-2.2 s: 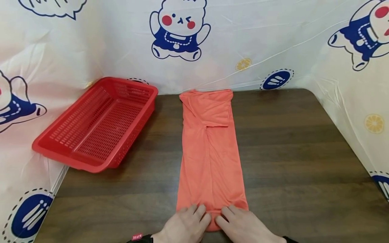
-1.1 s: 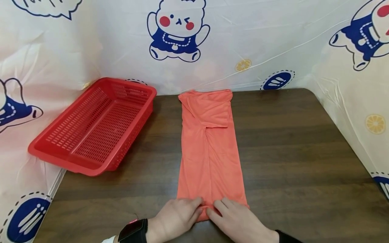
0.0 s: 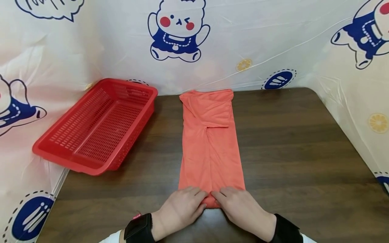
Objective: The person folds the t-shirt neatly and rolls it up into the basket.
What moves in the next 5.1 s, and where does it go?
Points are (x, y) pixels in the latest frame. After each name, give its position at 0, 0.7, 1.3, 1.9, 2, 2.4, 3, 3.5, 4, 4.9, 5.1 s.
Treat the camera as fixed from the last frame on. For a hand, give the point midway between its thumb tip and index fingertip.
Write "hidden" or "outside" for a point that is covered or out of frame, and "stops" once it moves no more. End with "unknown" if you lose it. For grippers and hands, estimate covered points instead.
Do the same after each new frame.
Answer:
coral orange t-shirt: (210, 146) (210, 145) (209, 142) (210, 140) stops
left hand: (201, 203) (200, 195) (197, 194) (198, 186) (198, 185) (198, 179) (192, 173) (191, 177) (195, 179) (195, 176) (194, 174)
right hand: (209, 201) (206, 203) (211, 193) (212, 185) (212, 185) (215, 185) (218, 177) (220, 177) (220, 175) (214, 178) (214, 177)

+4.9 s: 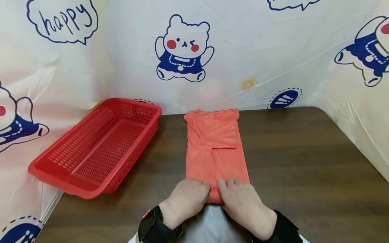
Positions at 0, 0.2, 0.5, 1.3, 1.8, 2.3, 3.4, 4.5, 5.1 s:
left hand: (199, 197) (198, 194) (199, 192) (201, 183) (205, 188) (202, 184) (199, 182) (202, 186) (200, 183)
right hand: (220, 200) (220, 198) (223, 194) (224, 189) (220, 193) (221, 184) (219, 181) (216, 187) (218, 183)

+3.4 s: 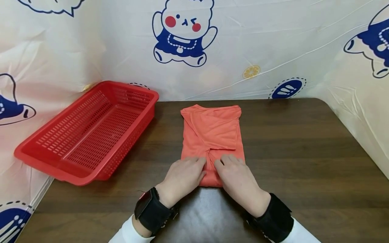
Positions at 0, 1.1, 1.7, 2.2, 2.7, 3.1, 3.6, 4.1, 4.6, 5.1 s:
left hand: (197, 173) (199, 177) (198, 174) (193, 180) (192, 175) (193, 170) (204, 174) (203, 174) (203, 171) (202, 166)
right hand: (217, 173) (214, 178) (217, 174) (213, 179) (208, 184) (215, 175) (212, 165) (212, 170) (212, 171) (212, 174)

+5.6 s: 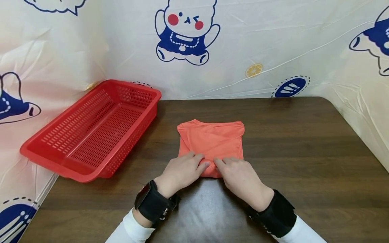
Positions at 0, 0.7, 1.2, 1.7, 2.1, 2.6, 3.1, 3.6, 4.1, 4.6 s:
coral orange t-shirt: (211, 149) (222, 154) (218, 151) (210, 152) (209, 156) (216, 161) (216, 166) (210, 162) (210, 169) (211, 171)
left hand: (201, 162) (202, 168) (202, 165) (202, 162) (195, 165) (202, 166) (204, 173) (204, 165) (196, 165) (199, 164)
right hand: (214, 168) (217, 171) (216, 164) (211, 166) (209, 168) (214, 171) (215, 167) (206, 168) (207, 174) (206, 174)

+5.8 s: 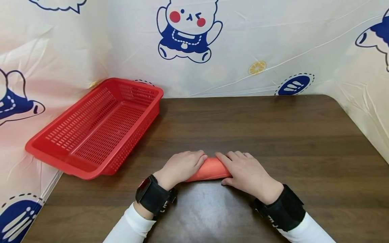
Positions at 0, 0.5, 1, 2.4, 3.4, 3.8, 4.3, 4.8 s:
coral orange t-shirt: (211, 169) (209, 174) (214, 171) (216, 162) (201, 144) (124, 96) (114, 132) hidden
left hand: (200, 161) (197, 164) (201, 169) (194, 164) (171, 147) (101, 109) (97, 146) unknown
right hand: (213, 169) (212, 173) (215, 173) (227, 160) (211, 140) (141, 86) (121, 119) unknown

